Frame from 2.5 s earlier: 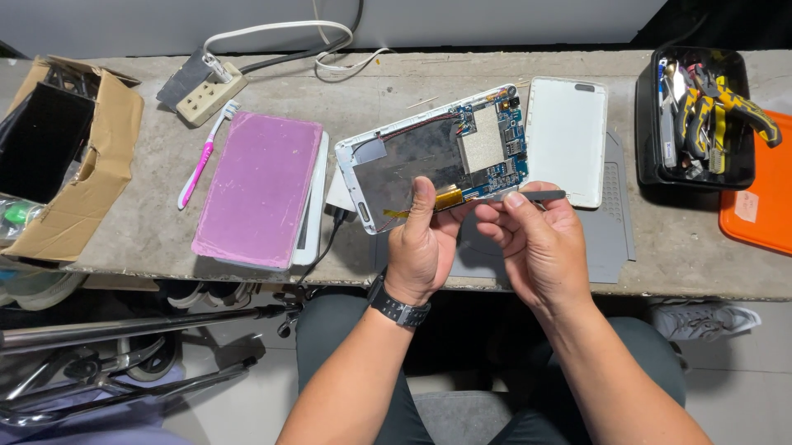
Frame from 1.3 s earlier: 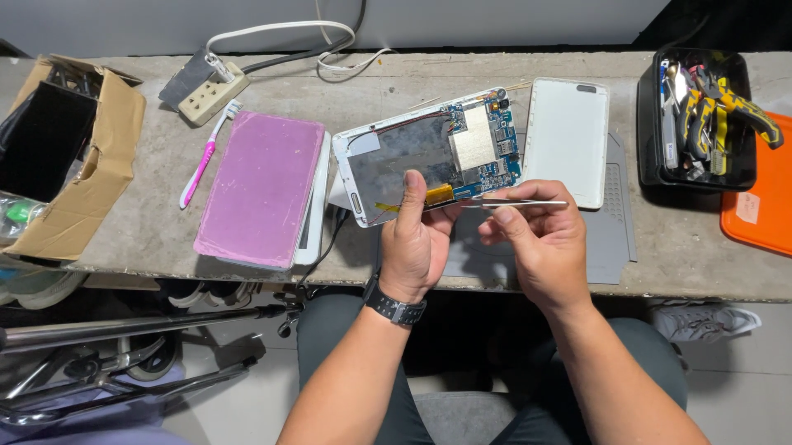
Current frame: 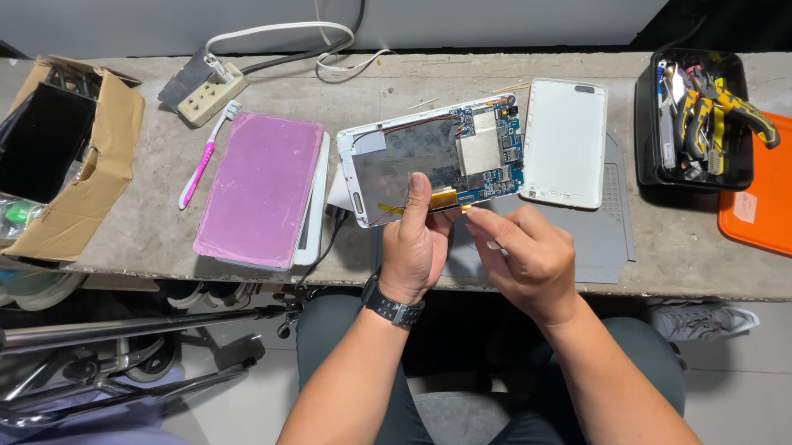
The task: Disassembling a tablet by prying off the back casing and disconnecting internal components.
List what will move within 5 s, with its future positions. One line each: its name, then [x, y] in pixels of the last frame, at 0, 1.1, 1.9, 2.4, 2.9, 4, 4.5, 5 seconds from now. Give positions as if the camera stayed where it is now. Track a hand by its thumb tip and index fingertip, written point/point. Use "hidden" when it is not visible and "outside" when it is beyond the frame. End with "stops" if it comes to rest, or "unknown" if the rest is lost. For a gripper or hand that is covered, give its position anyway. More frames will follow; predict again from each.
opened white tablet with exposed circuit board: [429, 159] [443, 166] [452, 159] [452, 161] [449, 162] [425, 158] [431, 156] [438, 160]
metal tweezers: [494, 245] [500, 243] [523, 233] [528, 238] [528, 235] [524, 229] [534, 229] [536, 246]
left hand: [421, 180]/[445, 190] [437, 182]/[460, 189] [432, 176]/[460, 177] [427, 188]/[450, 188] [427, 189]/[446, 191] [412, 184]/[421, 181] [414, 179]/[429, 178] [421, 179]/[434, 175]
right hand: [481, 224]/[465, 213] [489, 218]/[479, 214] [481, 214]/[508, 210] [484, 217]/[524, 211] [484, 217]/[519, 210] [488, 212]/[496, 211] [511, 215]/[500, 206] [572, 234]/[514, 216]

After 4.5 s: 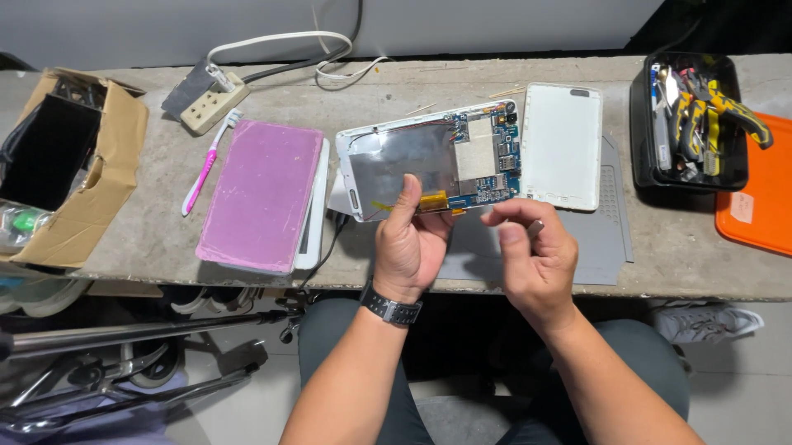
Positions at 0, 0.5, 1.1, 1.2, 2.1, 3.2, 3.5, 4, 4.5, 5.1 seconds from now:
opened white tablet with exposed circuit board: [429, 159] [436, 163] [455, 174] [457, 174] [469, 180] stops
metal tweezers: [531, 230] [532, 247] [562, 249] [561, 250] [487, 261] [484, 259] [490, 256] [474, 253] stops
left hand: [413, 183]/[427, 182] [420, 183]/[432, 178] [430, 205]/[433, 206] [431, 205]/[431, 211] [437, 209]/[434, 214] [441, 202]/[438, 212] [437, 203]/[432, 213] [433, 210]/[441, 207] [435, 210]/[441, 207] [438, 209]/[436, 211]
right hand: [508, 217]/[497, 207] [567, 234]/[511, 218] [578, 253]/[544, 232] [530, 256]/[541, 239] [484, 256]/[491, 274] [481, 240]/[484, 256] [483, 247]/[492, 263] [482, 257]/[487, 275] [481, 255]/[483, 268] [486, 245]/[486, 264]

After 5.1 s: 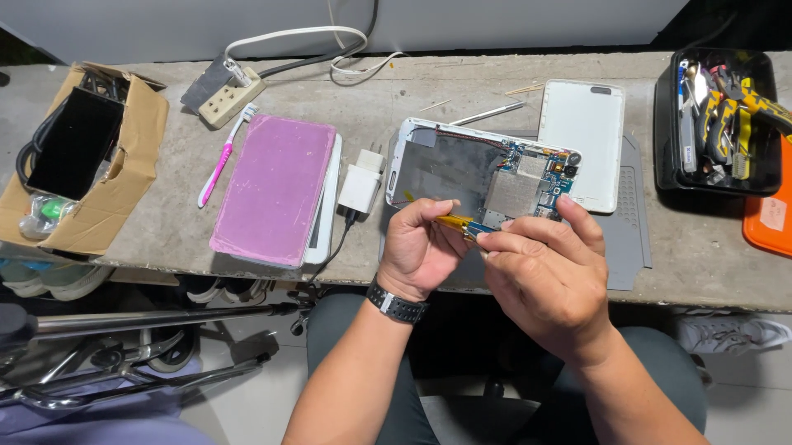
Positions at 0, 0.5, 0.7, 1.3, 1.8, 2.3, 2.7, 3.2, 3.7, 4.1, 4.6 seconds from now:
opened white tablet with exposed circuit board: [481, 178] [481, 179] [481, 179] [482, 180] [475, 178] [474, 177] [471, 177] [468, 176] [453, 171] [440, 161] [462, 168]
metal tweezers: [485, 251] [483, 251] [482, 251] [485, 253] [492, 255] [492, 253] [490, 254] [494, 254] [515, 246] [541, 210] [542, 209]
left hand: [449, 207]/[446, 209] [446, 209]/[452, 206] [447, 209]/[453, 204] [448, 208]/[453, 203] [439, 205]/[451, 198] [439, 203]/[451, 198] [437, 200]/[449, 194] [435, 201]/[445, 196] [435, 198]/[441, 193] [402, 169]/[433, 159] [390, 174]/[441, 147]
right hand: [495, 245]/[494, 265] [493, 255]/[494, 273] [491, 252]/[493, 270] [493, 247]/[495, 267] [484, 243]/[489, 259] [484, 241]/[490, 256] [480, 240]/[484, 256] [482, 238]/[489, 252] [494, 234]/[508, 246] [537, 201]/[539, 194] [540, 191]/[519, 205]

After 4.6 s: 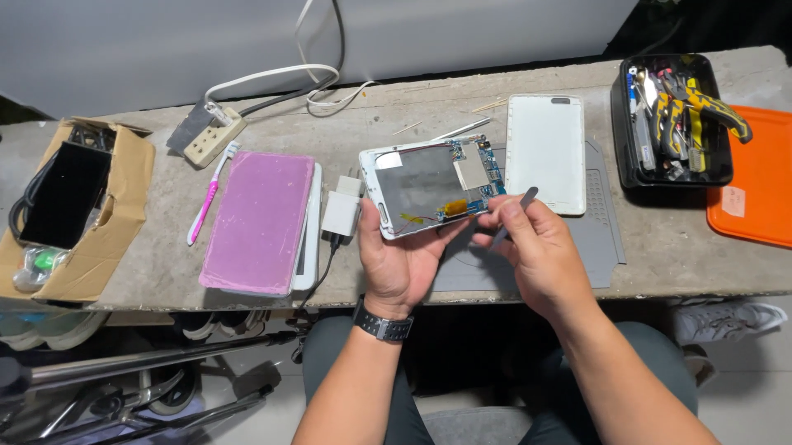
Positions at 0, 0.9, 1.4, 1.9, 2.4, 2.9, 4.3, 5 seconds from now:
opened white tablet with exposed circuit board: [432, 185] [441, 215] [432, 217] [432, 217] [463, 233] [468, 236] [474, 255] [465, 240]
metal tweezers: [514, 216] [556, 194] [523, 218] [514, 228] [527, 216] [529, 209] [529, 220] [540, 226]
left hand: [365, 197]/[410, 167] [440, 225]/[469, 187] [451, 211]/[457, 202] [456, 221]/[455, 209] [488, 249]/[490, 233] [480, 238]/[481, 231] [469, 245]/[451, 188] [448, 221]/[441, 199]
right hand: [508, 200]/[492, 215] [563, 180]/[537, 169] [503, 220]/[518, 212] [509, 224]/[502, 205] [498, 219]/[501, 201] [497, 216]/[495, 207] [507, 243]/[492, 216] [512, 226]/[509, 211]

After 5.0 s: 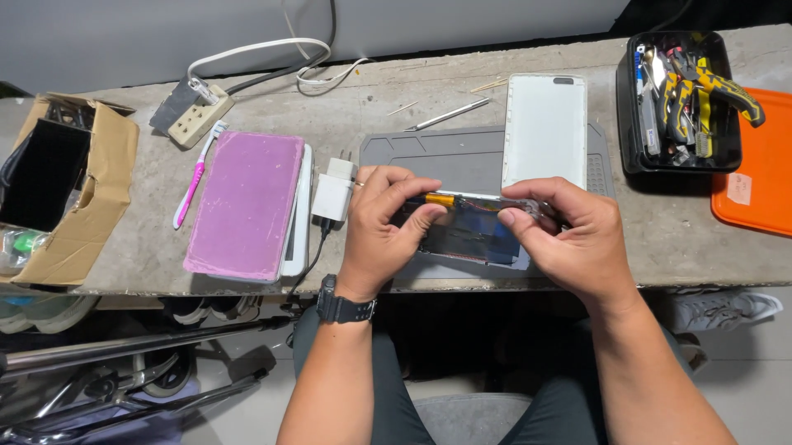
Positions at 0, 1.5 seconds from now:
opened white tablet with exposed circuit board: [462, 227] [402, 180]
left hand: [443, 208]/[437, 183] [366, 175]/[368, 170]

